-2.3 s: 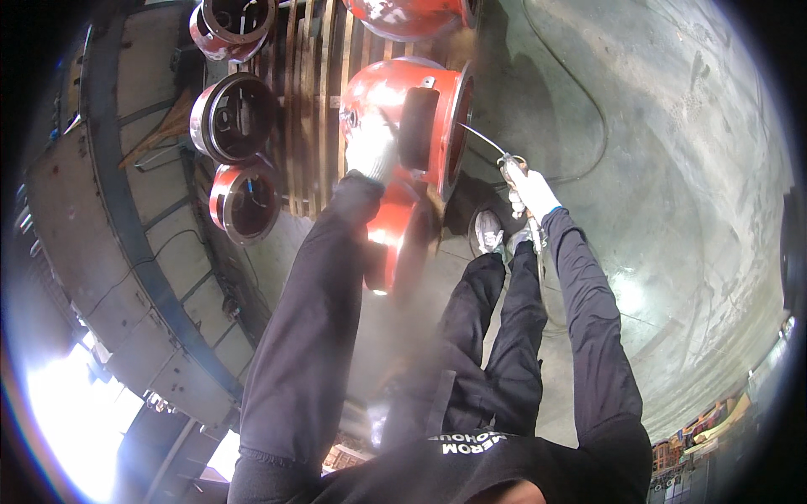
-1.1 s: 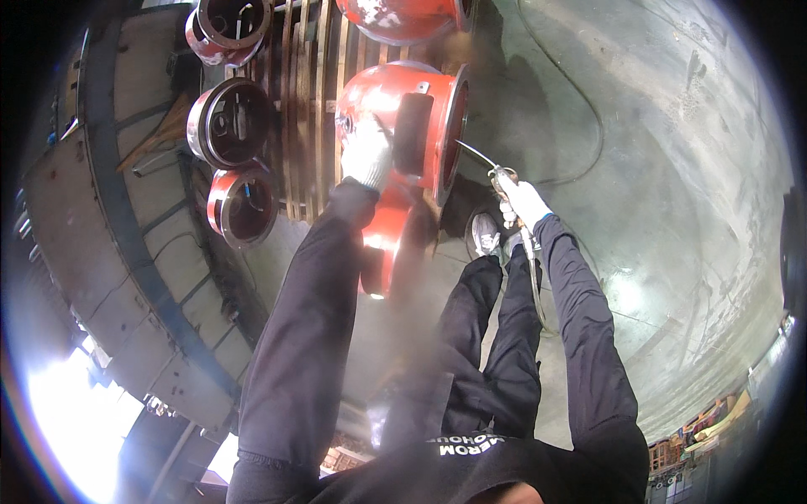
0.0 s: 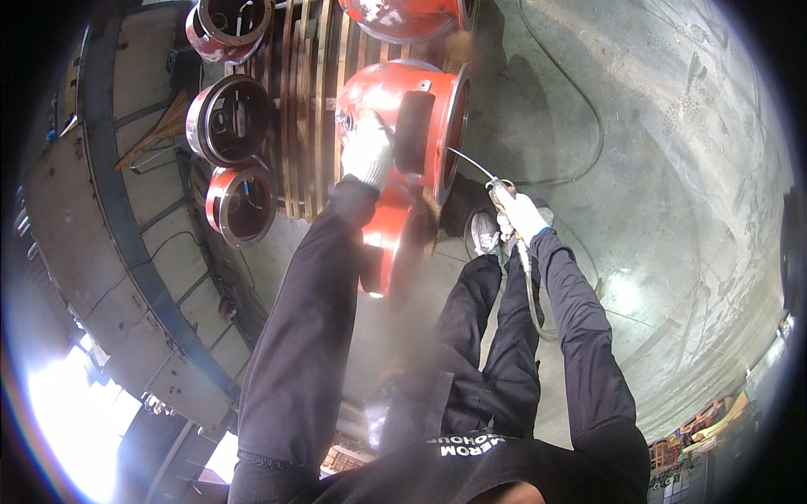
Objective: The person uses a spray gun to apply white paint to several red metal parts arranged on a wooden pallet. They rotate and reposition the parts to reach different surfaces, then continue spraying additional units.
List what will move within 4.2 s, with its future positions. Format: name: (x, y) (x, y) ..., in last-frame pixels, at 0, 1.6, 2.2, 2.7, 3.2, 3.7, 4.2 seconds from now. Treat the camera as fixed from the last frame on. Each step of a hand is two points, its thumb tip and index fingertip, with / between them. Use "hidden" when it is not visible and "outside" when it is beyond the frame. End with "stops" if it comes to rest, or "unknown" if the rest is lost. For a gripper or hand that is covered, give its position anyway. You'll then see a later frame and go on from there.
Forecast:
spray gun with long thin nozzle and hose: (501, 190) (498, 200) (497, 200) (500, 203) (497, 202) (496, 200) (491, 173)
right hand: (496, 190)/(499, 208) (493, 199)/(495, 222) (493, 199)/(494, 222) (496, 201)/(496, 226) (493, 199)/(489, 221) (492, 200)/(490, 221) (485, 173)/(491, 175)

